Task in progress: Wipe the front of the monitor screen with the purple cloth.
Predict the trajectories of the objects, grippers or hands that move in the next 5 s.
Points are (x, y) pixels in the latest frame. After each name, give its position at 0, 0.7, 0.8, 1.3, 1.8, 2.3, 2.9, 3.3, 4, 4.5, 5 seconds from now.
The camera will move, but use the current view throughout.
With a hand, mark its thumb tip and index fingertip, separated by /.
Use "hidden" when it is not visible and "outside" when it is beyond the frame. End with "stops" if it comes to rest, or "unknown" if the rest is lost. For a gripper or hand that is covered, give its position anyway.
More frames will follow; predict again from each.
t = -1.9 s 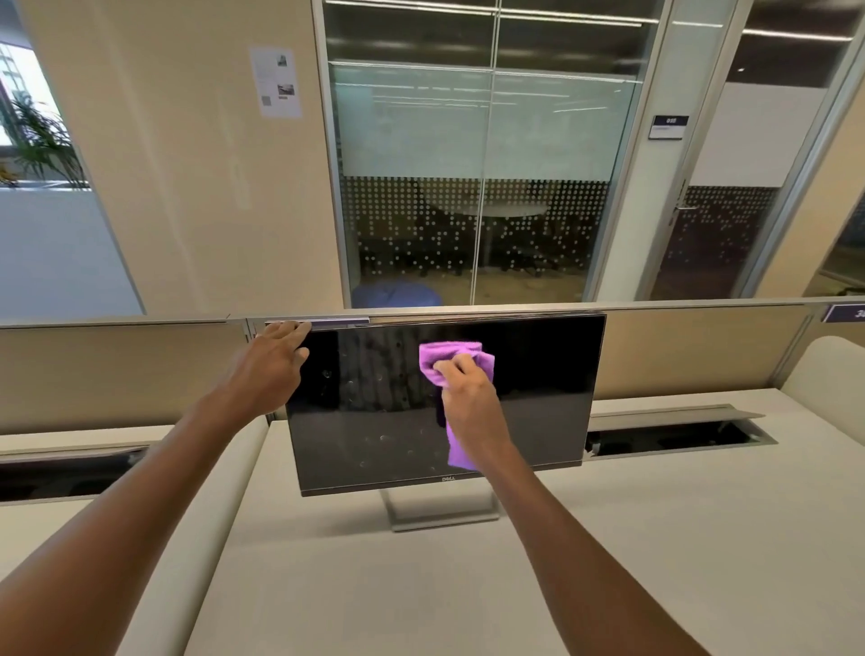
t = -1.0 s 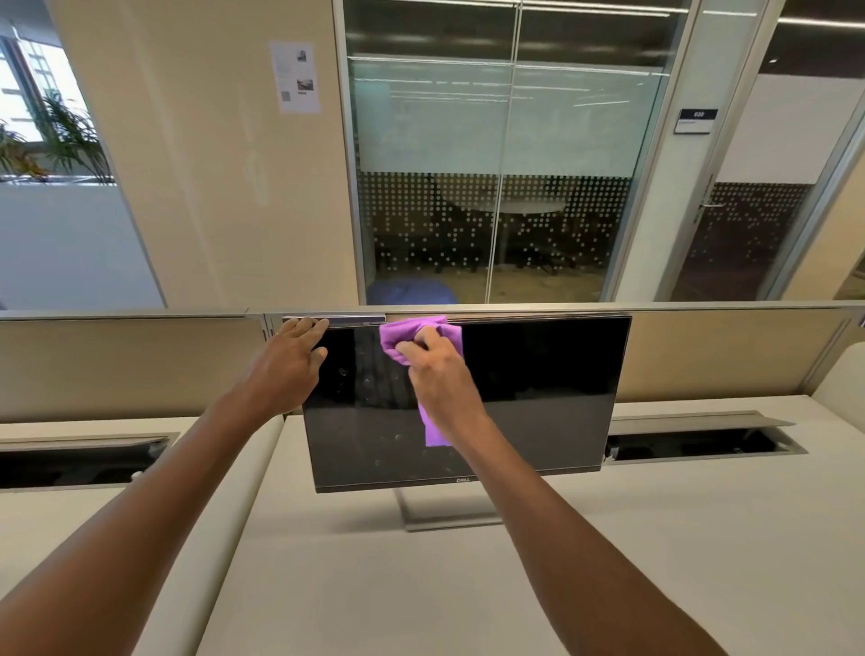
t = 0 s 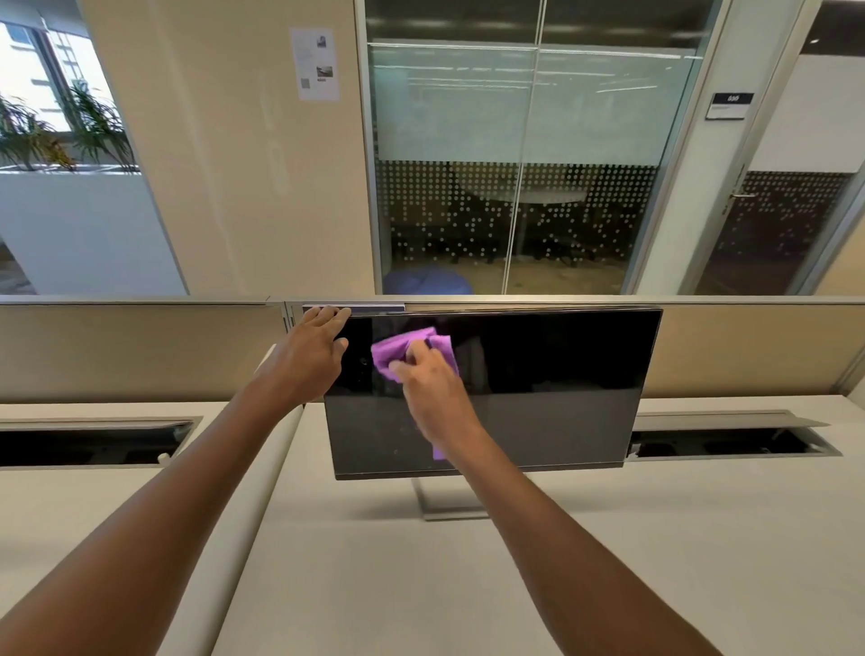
purple cloth: (415, 361) (465, 415) (487, 405) (495, 390) (443, 397) (444, 416) (448, 405) (484, 428) (426, 408) (411, 417) (410, 444)
right hand: (402, 378)/(395, 370) (468, 431)/(449, 420) (487, 414)/(469, 401) (495, 399)/(478, 384) (441, 411)/(424, 402) (441, 433)/(427, 426) (442, 426)/(431, 417) (485, 450)/(471, 445) (420, 424)/(407, 413) (406, 440)/(394, 427) (408, 472)/(397, 463)

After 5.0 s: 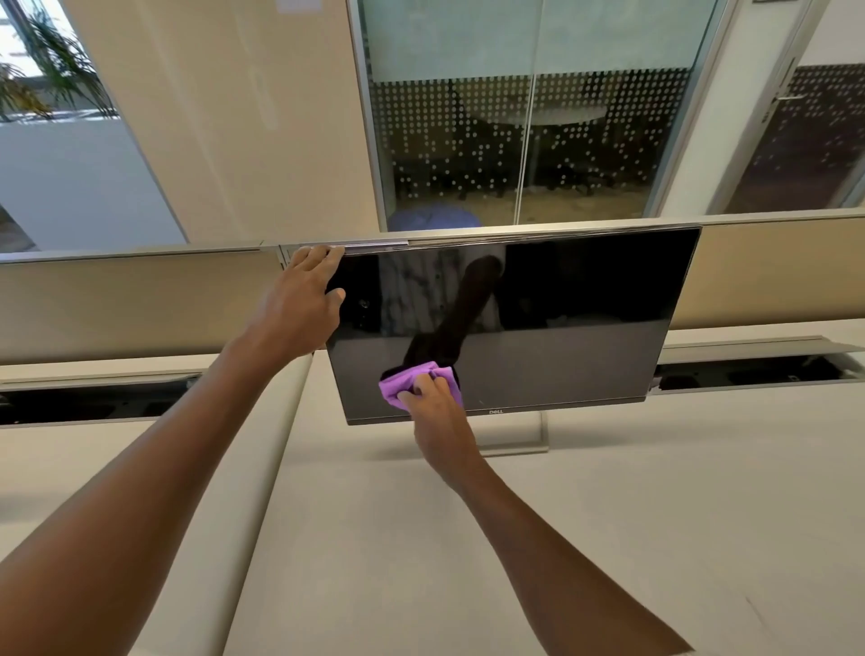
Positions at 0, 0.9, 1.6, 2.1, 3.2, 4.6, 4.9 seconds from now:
purple cloth: (420, 387) (505, 436) (374, 455) (395, 419) (359, 290) (352, 297) (358, 282)
left hand: (338, 285)/(336, 241) (340, 287)/(337, 241) (339, 286)/(335, 241) (323, 274)/(330, 243) (288, 254)/(305, 256) (275, 219)/(319, 249) (298, 236)/(317, 253)
right hand: (420, 415)/(408, 407) (519, 427)/(505, 415) (397, 441)/(403, 421) (421, 377)/(411, 371) (380, 259)/(360, 233) (329, 323)/(307, 300) (349, 317)/(329, 290)

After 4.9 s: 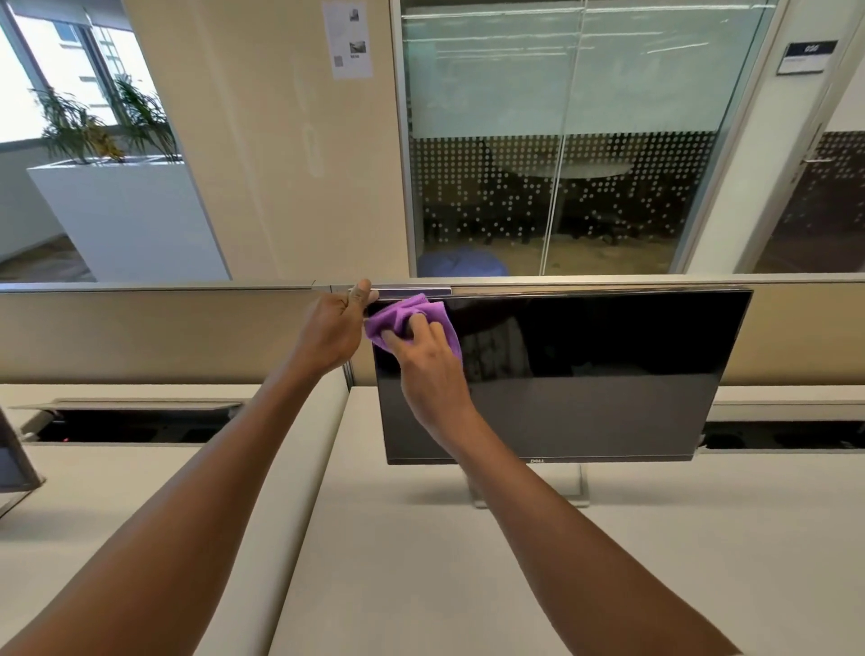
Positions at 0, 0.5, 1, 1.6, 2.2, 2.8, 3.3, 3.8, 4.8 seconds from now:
purple cloth: (415, 326) (430, 346) (447, 370) (432, 383) (426, 394) (449, 438) (443, 462) (415, 459) (401, 388)
left hand: (367, 283)/(379, 298) (372, 284)/(370, 316) (374, 290)/(355, 334) (378, 292)/(365, 330) stops
right hand: (404, 359)/(388, 333) (419, 375)/(406, 352) (441, 396)/(418, 375) (427, 417)/(404, 386) (424, 427)/(403, 400) (449, 471)/(426, 445) (432, 495)/(414, 470) (403, 495)/(390, 466) (395, 410)/(384, 396)

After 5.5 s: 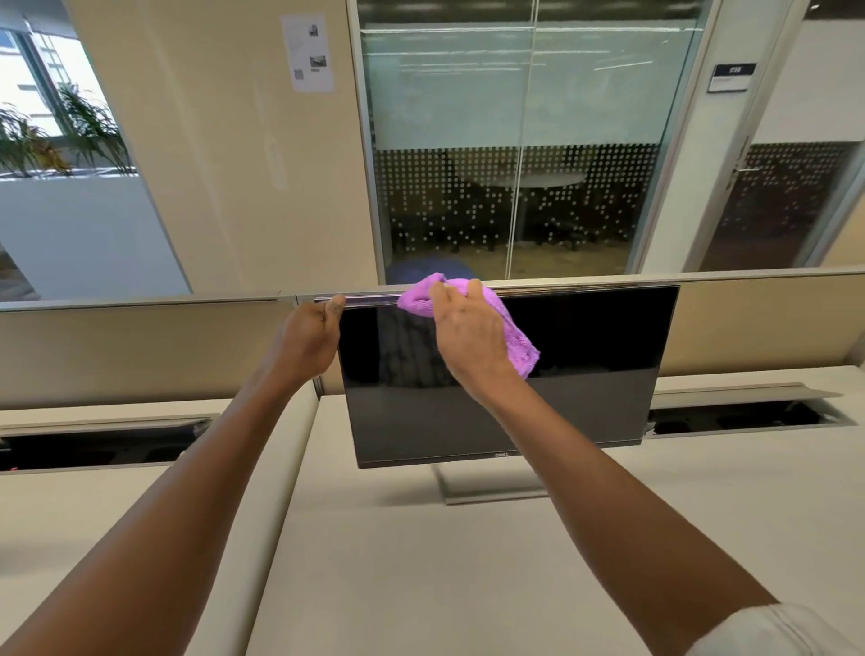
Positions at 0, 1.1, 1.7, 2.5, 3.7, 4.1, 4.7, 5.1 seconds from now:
purple cloth: (473, 314) (670, 338) (625, 453) (463, 488) (354, 463) (292, 287) (334, 324) (335, 384)
left hand: (339, 294)/(321, 338) (350, 307)/(344, 329) (352, 308)/(345, 327) (350, 309)/(343, 305) (325, 440)/(336, 455) (298, 290)/(284, 294) (324, 334)/(335, 316) (339, 400)/(344, 392)
right hand: (456, 305)/(446, 285) (695, 320)/(697, 310) (646, 426)/(652, 434) (478, 482)/(477, 473) (418, 417)/(407, 406) (506, 321)/(518, 289) stops

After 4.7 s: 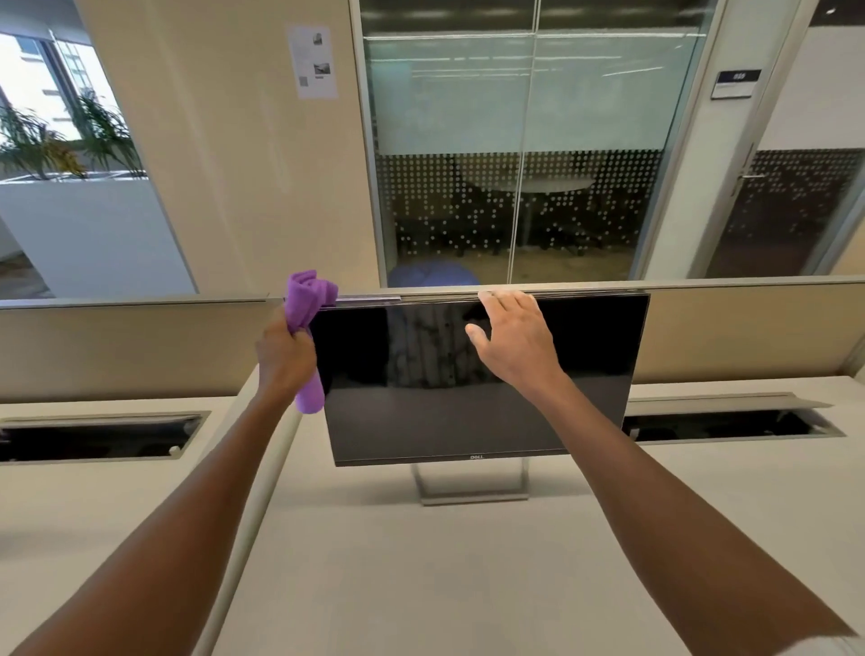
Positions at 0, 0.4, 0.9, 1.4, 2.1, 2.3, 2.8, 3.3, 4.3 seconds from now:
purple cloth: (307, 325) (310, 384) (311, 370) (323, 455) (410, 479) (416, 480) (391, 475) (543, 506) (557, 540)
left hand: (296, 335)/(308, 317) (313, 400)/(318, 391) (314, 395)/(316, 382) (321, 455)/(323, 441) (406, 471)/(392, 471) (411, 474)/(398, 471) (386, 474)/(384, 465) (521, 481)/(537, 478) (556, 438)/(551, 460)
right hand: (471, 325)/(487, 295) (474, 322)/(488, 293) (477, 326)/(487, 296) (478, 326)/(488, 295) (483, 329)/(489, 294) (484, 331)/(489, 294) (484, 331)/(489, 295) (486, 337)/(489, 296) (564, 523)/(560, 512)

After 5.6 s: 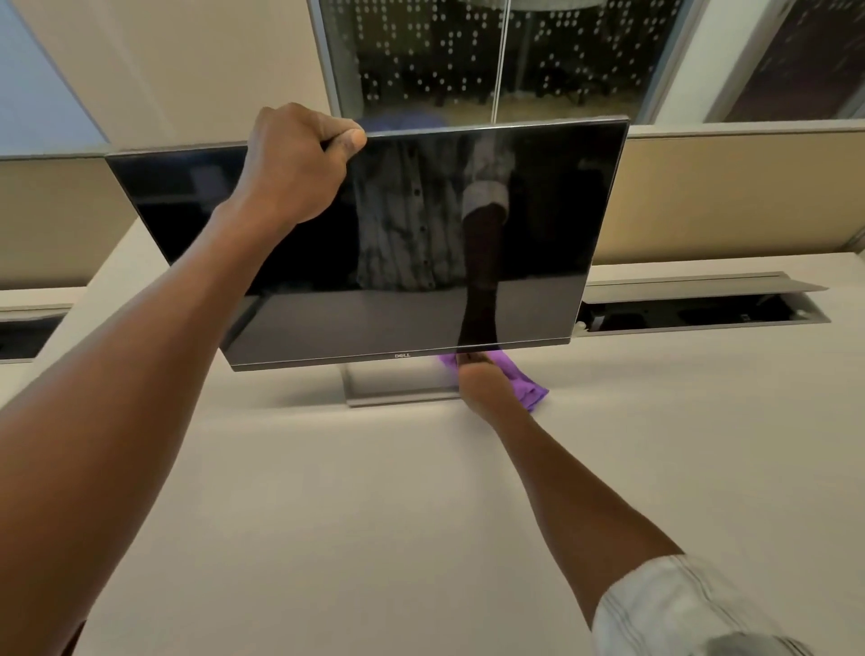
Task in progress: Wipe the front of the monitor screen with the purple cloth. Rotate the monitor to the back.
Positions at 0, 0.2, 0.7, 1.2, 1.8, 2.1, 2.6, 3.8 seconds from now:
purple cloth: (503, 376) (491, 387) (384, 414) (377, 383) (420, 396) (494, 381) (515, 418) (647, 599)
left hand: (355, 125)/(358, 133) (356, 122)/(357, 137) (353, 123)/(340, 161) (357, 126)/(345, 166) (356, 129)/(352, 159) (358, 122)/(353, 145) (357, 133)/(359, 122) (490, 434)/(442, 359)
right hand: (461, 377)/(461, 358) (466, 385)/(463, 354) (357, 440)/(350, 413) (335, 380)/(334, 373) (403, 416)/(390, 399) (464, 382)/(460, 351) (536, 419)/(524, 394) (579, 523)/(593, 513)

